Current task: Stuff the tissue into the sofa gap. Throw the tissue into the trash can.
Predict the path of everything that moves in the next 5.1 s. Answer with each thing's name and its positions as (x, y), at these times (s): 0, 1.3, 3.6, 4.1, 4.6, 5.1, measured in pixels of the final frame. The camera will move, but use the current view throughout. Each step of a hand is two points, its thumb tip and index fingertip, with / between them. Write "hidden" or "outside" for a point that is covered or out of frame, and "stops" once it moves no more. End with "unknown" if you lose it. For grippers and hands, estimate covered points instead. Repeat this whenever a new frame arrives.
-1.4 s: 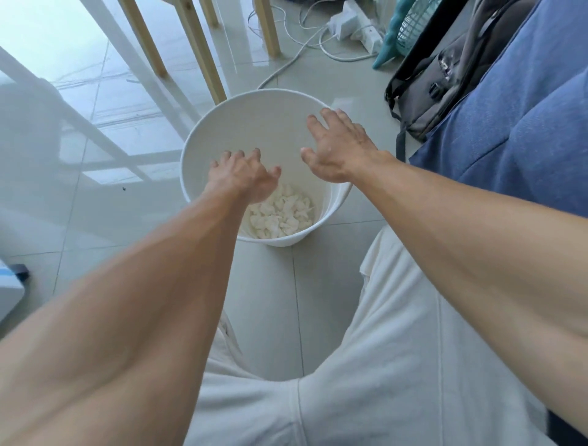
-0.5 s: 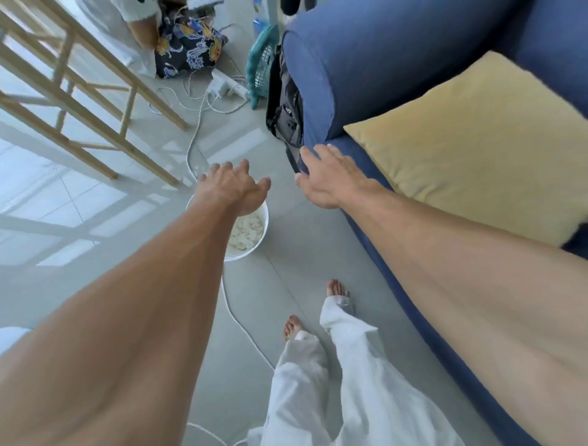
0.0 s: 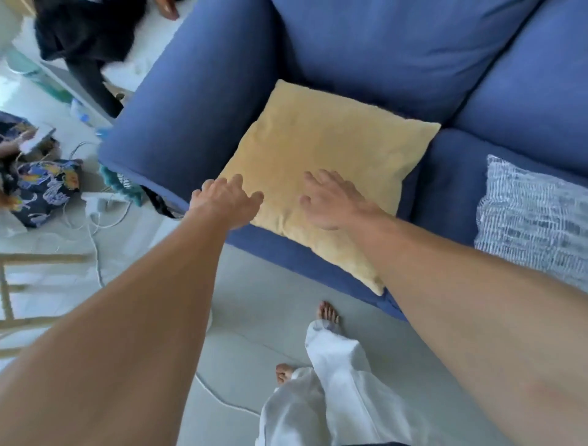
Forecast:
yellow pillow: (322, 166) (316, 184) (363, 71) (363, 74) (362, 78) (372, 69)
left hand: (258, 191)/(237, 193) (308, 115)/(270, 124) outside outside outside outside
right hand: (304, 191)/(307, 170) (372, 142)/(408, 164) outside outside (429, 0)/outside outside

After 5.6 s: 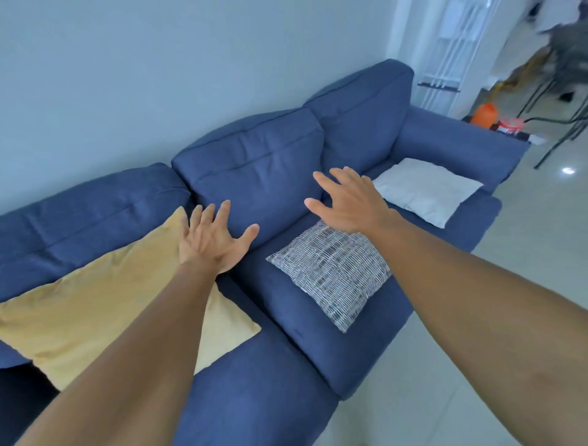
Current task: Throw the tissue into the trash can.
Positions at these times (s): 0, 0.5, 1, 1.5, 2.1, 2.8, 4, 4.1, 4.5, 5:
gray and white patterned pillow: (335, 267) (335, 267) (335, 267) (335, 267) (343, 267) (295, 204) (292, 210) stops
left hand: (255, 224)/(225, 200) (349, 206)/(319, 188) (337, 200)/(311, 198) (304, 244)/(286, 263) (299, 250)/(299, 268) (265, 199)/(256, 206) (289, 192)/(265, 182) (290, 189)/(266, 180) (307, 177)/(280, 166) (366, 152)/(333, 143)
right hand: (307, 198)/(317, 169) (399, 189)/(402, 169) (378, 184)/(381, 172) (346, 213)/(344, 205) (337, 226)/(342, 228) (314, 165)/(316, 166) (306, 182)/(297, 162) (308, 179)/(299, 159) (327, 163)/(318, 144) (402, 130)/(396, 109)

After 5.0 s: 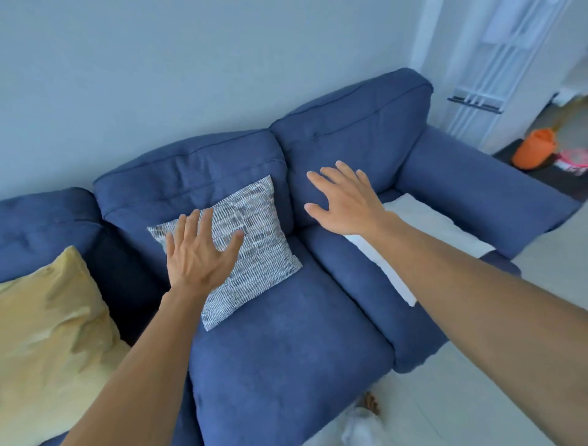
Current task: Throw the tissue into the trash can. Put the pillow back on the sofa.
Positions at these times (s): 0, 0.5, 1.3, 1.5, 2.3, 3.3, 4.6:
white pillow: (423, 239) (423, 239) (423, 239) (423, 239) (380, 302) (330, 217) (333, 213)
left hand: (240, 230)/(207, 208) (394, 202)/(361, 178) (431, 200)/(402, 195) (417, 204)/(391, 201) (374, 223)/(365, 242) (348, 175)/(343, 175) (356, 157)/(336, 150)
right hand: (306, 202)/(310, 168) (458, 186)/(461, 157) (480, 181)/(478, 165) (458, 189)/(457, 176) (416, 207)/(418, 214) (395, 151)/(394, 151) (380, 144)/(374, 134)

